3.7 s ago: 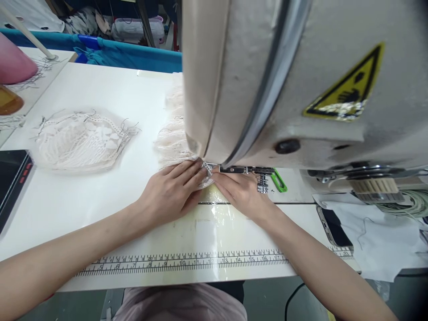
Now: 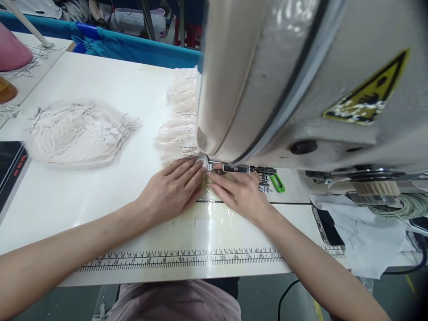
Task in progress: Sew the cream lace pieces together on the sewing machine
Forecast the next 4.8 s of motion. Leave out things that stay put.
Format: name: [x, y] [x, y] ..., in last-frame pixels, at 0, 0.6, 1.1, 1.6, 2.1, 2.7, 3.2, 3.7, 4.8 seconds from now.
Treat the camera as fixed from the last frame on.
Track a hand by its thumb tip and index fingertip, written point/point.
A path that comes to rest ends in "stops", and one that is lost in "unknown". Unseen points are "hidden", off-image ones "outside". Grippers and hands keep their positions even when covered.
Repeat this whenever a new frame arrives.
cream lace piece: [183, 158] [182, 155] [180, 152] [192, 143] stops
cream lace piece: [79, 133] [79, 133] [79, 133] [79, 133] [83, 131] [182, 210] [189, 207] [188, 196] [190, 185]
bunch of sewn cream lace pieces: [182, 102] [182, 102] [182, 102] [182, 93] [181, 85] stops
right hand: [211, 183]/[209, 174] [210, 182]/[209, 168] [218, 177]/[218, 168] [229, 174]/[218, 164] [223, 180]/[214, 170] [221, 181]/[212, 172] [226, 186]/[210, 189] [224, 181]/[210, 179] [230, 182]/[213, 181]

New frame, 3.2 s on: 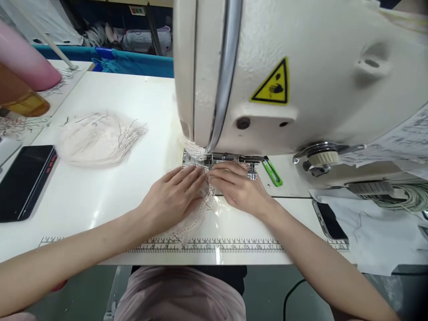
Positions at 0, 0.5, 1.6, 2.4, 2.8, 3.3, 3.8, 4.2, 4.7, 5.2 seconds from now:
cream lace piece: [191, 201] [190, 191] [191, 180] [196, 172] [195, 172] [194, 173] [193, 171] [196, 173] [194, 172] [193, 170]
left hand: [203, 195]/[208, 175] [204, 181]/[210, 167] [191, 212]/[202, 190] [187, 171]/[197, 178] [194, 175]/[204, 174] [190, 179]/[207, 168] [191, 180]/[208, 167] [194, 180]/[209, 168] [192, 179]/[208, 170] [188, 175]/[202, 168]
right hand: [222, 179]/[208, 182] [221, 174]/[209, 173] [227, 175]/[211, 175] [215, 182]/[207, 177] [218, 178]/[208, 182] [215, 178]/[206, 184] [216, 177]/[206, 181] [217, 176]/[209, 176] [218, 174]/[209, 174] [213, 176]/[204, 175]

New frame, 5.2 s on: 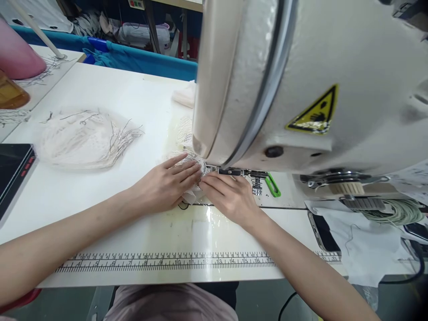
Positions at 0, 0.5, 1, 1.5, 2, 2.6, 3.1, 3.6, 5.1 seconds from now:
left hand: [186, 185]/[201, 177] [189, 187]/[200, 172] [195, 189]/[202, 174] [197, 188]/[203, 175] [195, 183]/[200, 181] [190, 182]/[196, 180] [192, 187]/[183, 193] [192, 192]/[185, 200] [194, 198]/[208, 178]
right hand: [212, 185]/[203, 185] [212, 185]/[204, 184] [215, 182]/[209, 183] [219, 183]/[205, 176] [218, 180]/[206, 175] [210, 185]/[202, 185] [204, 199]/[200, 199] unknown

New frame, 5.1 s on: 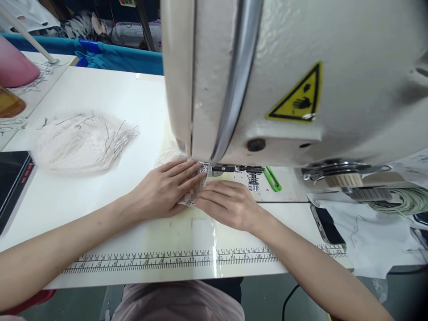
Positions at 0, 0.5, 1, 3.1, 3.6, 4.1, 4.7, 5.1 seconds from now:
cream lace piece: [186, 176] [186, 174] [186, 173] [177, 159] [177, 156] [177, 154] stops
left hand: [192, 196]/[205, 175] [195, 196]/[205, 173] [191, 194]/[207, 174] [192, 187]/[202, 174] [194, 186]/[202, 173] [192, 184]/[200, 172] [192, 185]/[201, 171] [192, 184]/[200, 168]
right hand: [202, 198]/[199, 202] [207, 194]/[202, 198] [213, 187]/[205, 188] [211, 177]/[205, 177] [213, 173]/[208, 173] [211, 177]/[206, 171] [207, 182]/[205, 174] [205, 182]/[204, 171]

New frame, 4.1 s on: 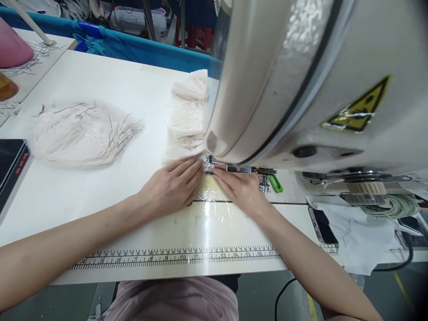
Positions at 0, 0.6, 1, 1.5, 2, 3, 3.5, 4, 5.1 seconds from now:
cream lace piece: [82, 133] [82, 133] [82, 133] [82, 133] [82, 133] outside [191, 232] [191, 233] [183, 222]
left hand: [199, 182]/[206, 171] [198, 183]/[207, 170] [198, 183]/[207, 166] [199, 183]/[207, 164] [161, 154]/[165, 152] unknown
right hand: [218, 176]/[212, 170] [214, 181]/[211, 172] [212, 181]/[210, 170] [215, 178]/[213, 169] [224, 178]/[223, 171] [226, 178]/[221, 174] [216, 211]/[208, 204] [211, 216]/[215, 205] [219, 182]/[217, 185]

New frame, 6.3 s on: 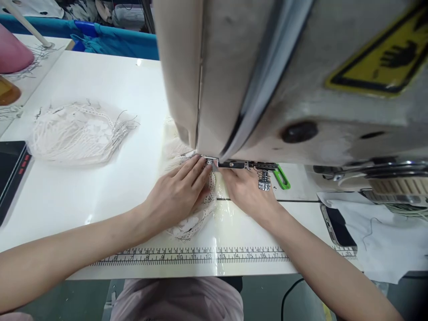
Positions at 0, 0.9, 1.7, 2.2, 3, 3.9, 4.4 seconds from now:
cream lace piece: [188, 196] [187, 195] [190, 189] [193, 187] [191, 181] stops
left hand: [209, 188]/[212, 170] [211, 188]/[211, 167] [187, 240]/[191, 232] [199, 216]/[198, 203] [195, 198]/[205, 196] [201, 196]/[212, 187] [196, 195]/[205, 186]
right hand: [221, 172]/[211, 163] [226, 173]/[211, 158] [230, 189]/[216, 198] [220, 198]/[219, 204] [217, 196]/[208, 195] [219, 187]/[211, 185] [214, 190]/[206, 189]

